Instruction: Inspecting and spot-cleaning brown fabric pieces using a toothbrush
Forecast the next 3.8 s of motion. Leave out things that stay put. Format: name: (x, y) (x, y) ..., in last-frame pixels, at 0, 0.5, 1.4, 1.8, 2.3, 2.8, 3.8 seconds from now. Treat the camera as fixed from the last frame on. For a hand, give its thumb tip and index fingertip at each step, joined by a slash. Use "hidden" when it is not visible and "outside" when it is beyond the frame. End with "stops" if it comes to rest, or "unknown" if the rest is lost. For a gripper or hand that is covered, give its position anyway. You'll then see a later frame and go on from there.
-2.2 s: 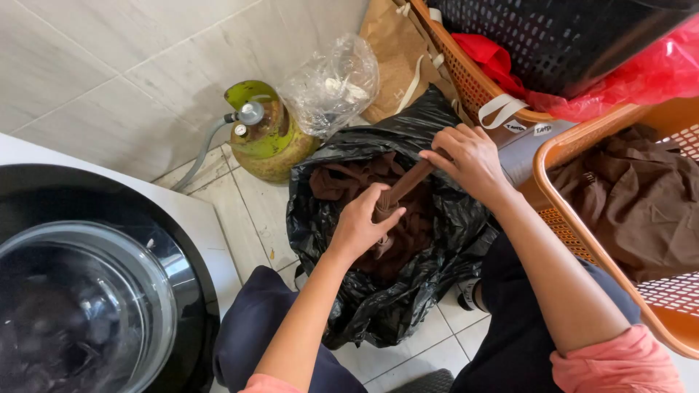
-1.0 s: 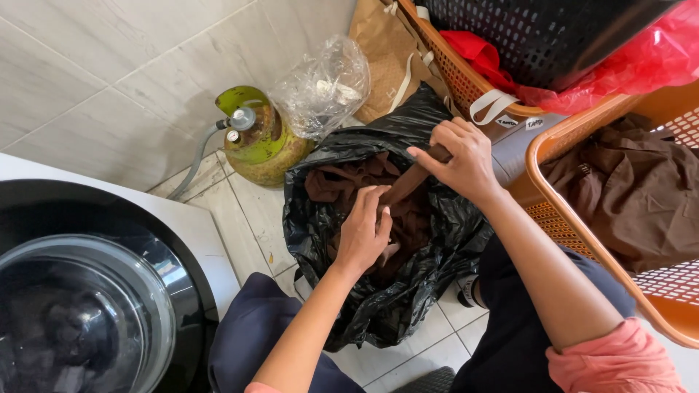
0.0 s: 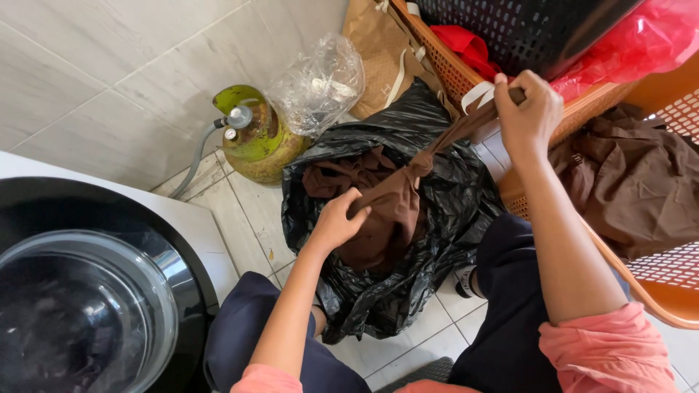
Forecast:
brown fabric piece with straps: (388, 207) (344, 189) (366, 188) (369, 194) (371, 189) (369, 181) (374, 186)
left hand: (366, 212)/(360, 204) (333, 160)/(302, 132) (347, 174)/(334, 187) (339, 170)/(347, 168) (346, 171)/(355, 181) (352, 168)/(352, 170) (362, 172)/(356, 182)
right hand: (502, 74)/(511, 101) (362, 176)/(381, 161) (370, 136)/(363, 141) (354, 162)/(352, 147) (380, 135)/(371, 133) (368, 156)/(359, 127) (367, 142)/(357, 133)

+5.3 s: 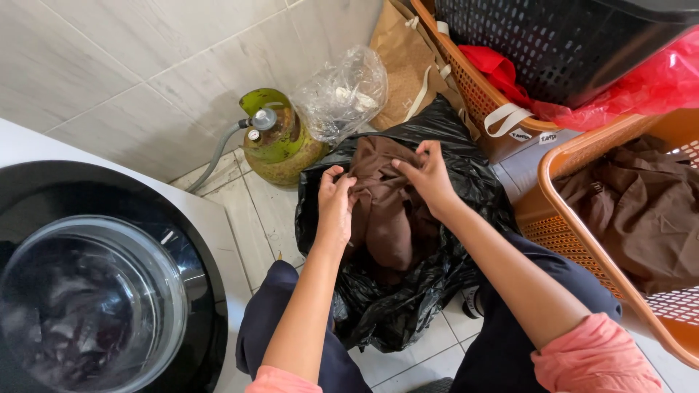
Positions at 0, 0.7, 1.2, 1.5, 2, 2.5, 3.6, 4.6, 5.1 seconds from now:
brown fabric piece with straps: (383, 200) (383, 205) (396, 198) (390, 204) (384, 209) (384, 207) (367, 197) (378, 202) (370, 209)
left hand: (355, 178)/(344, 170) (368, 180)/(356, 168) (388, 179)/(375, 185) (371, 176)/(374, 182) (355, 173)/(355, 165) (362, 168)/(364, 183) (321, 163)/(333, 179) (347, 161)/(359, 170) (345, 159)/(357, 173)
right hand: (396, 162)/(418, 153) (385, 169)/(385, 165) (392, 155)/(389, 163) (383, 156)/(384, 167) (377, 163)/(394, 161) (396, 158)/(393, 158) (404, 174)/(400, 152) (419, 174)/(420, 160) (375, 179)/(374, 178)

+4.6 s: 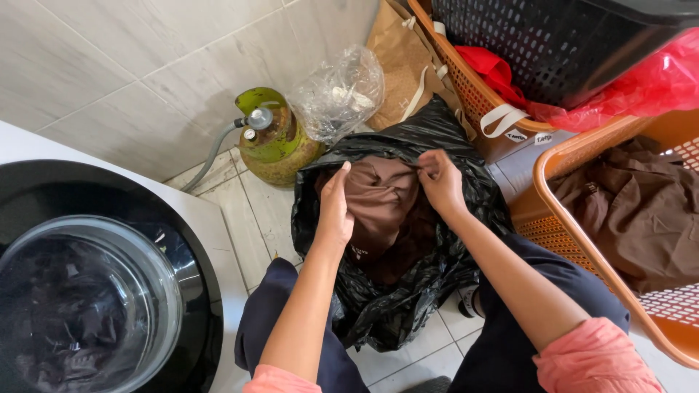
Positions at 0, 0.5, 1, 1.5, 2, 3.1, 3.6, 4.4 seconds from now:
brown fabric piece with straps: (378, 202) (370, 209) (376, 191) (374, 198) (369, 204) (371, 203) (373, 206) (363, 198)
left hand: (348, 161)/(360, 170) (346, 159)/(358, 173) (379, 174)/(364, 176) (358, 171)/(358, 174) (359, 168)/(359, 172) (348, 186)/(346, 186) (368, 182)/(363, 187) (349, 180)/(351, 185)
right hand: (419, 175)/(420, 160) (376, 179)/(375, 178) (384, 159)/(379, 168) (387, 159)/(384, 164) (371, 176)/(374, 175) (385, 181)/(382, 176) (374, 182)/(369, 181) (380, 206)/(378, 193)

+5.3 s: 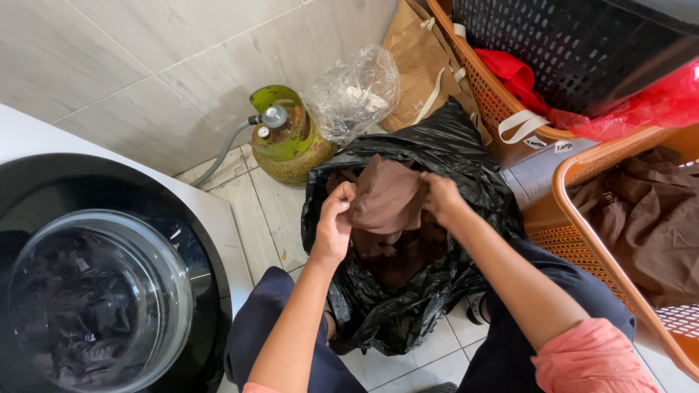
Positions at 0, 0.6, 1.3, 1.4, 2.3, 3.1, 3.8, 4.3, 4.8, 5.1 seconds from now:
brown fabric piece with straps: (386, 198) (369, 221) (380, 204) (377, 204) (375, 208) (385, 203) (381, 209) (384, 206) (375, 208) (376, 213)
left hand: (352, 200)/(350, 208) (332, 195)/(331, 203) (380, 183)/(370, 181) (368, 181)/(369, 180) (350, 170)/(357, 176) (375, 176)/(376, 181) (371, 175)/(376, 178) (363, 178)/(366, 177) (349, 182)/(356, 178) (353, 185)/(363, 155)
right hand: (423, 171)/(423, 175) (385, 181)/(375, 178) (382, 176)/(378, 183) (380, 176)/(376, 183) (381, 175)/(378, 187) (387, 168)/(385, 171) (386, 172)/(382, 170) (387, 179)/(385, 176) (386, 183)/(386, 180) (384, 189)/(382, 189)

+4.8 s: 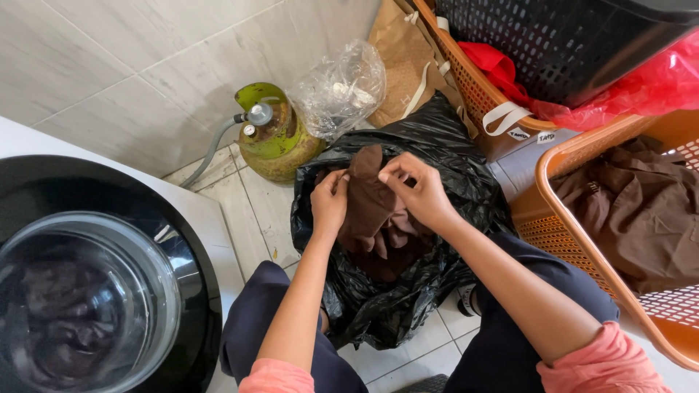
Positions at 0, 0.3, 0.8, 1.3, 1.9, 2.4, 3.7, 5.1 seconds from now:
brown fabric piece with straps: (370, 204) (371, 209) (376, 220) (382, 219) (374, 206) (363, 177) (380, 197) (388, 207)
left hand: (344, 178)/(350, 175) (347, 182)/(356, 151) (348, 180)/(351, 188) (368, 189)/(372, 194) (343, 174)/(347, 177) (361, 165)/(362, 169) (384, 187)/(384, 197) (378, 180)/(376, 188)
right hand: (380, 178)/(380, 176) (378, 184)/(376, 184) (377, 187)/(376, 187) (378, 178)/(377, 176) (389, 149)/(380, 159) (365, 159)/(364, 143) (390, 185)/(387, 186) (387, 173)/(385, 172)

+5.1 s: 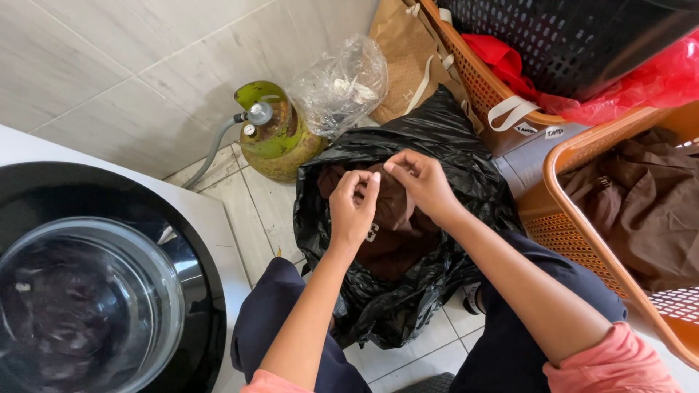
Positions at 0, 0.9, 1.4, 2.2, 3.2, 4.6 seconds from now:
brown fabric piece with straps: (388, 205) (382, 207) (382, 205) (372, 208) (276, 229) (292, 230)
left hand: (377, 178)/(376, 186) (368, 173)/(370, 178) (371, 171)/(373, 178) (364, 168)/(361, 164) (222, 199)/(227, 203) (265, 206)/(269, 206)
right hand: (387, 171)/(385, 170) (381, 181)/(380, 179) (387, 169)/(379, 166) (372, 165)/(370, 162) (267, 193)/(264, 192) (279, 174)/(286, 170)

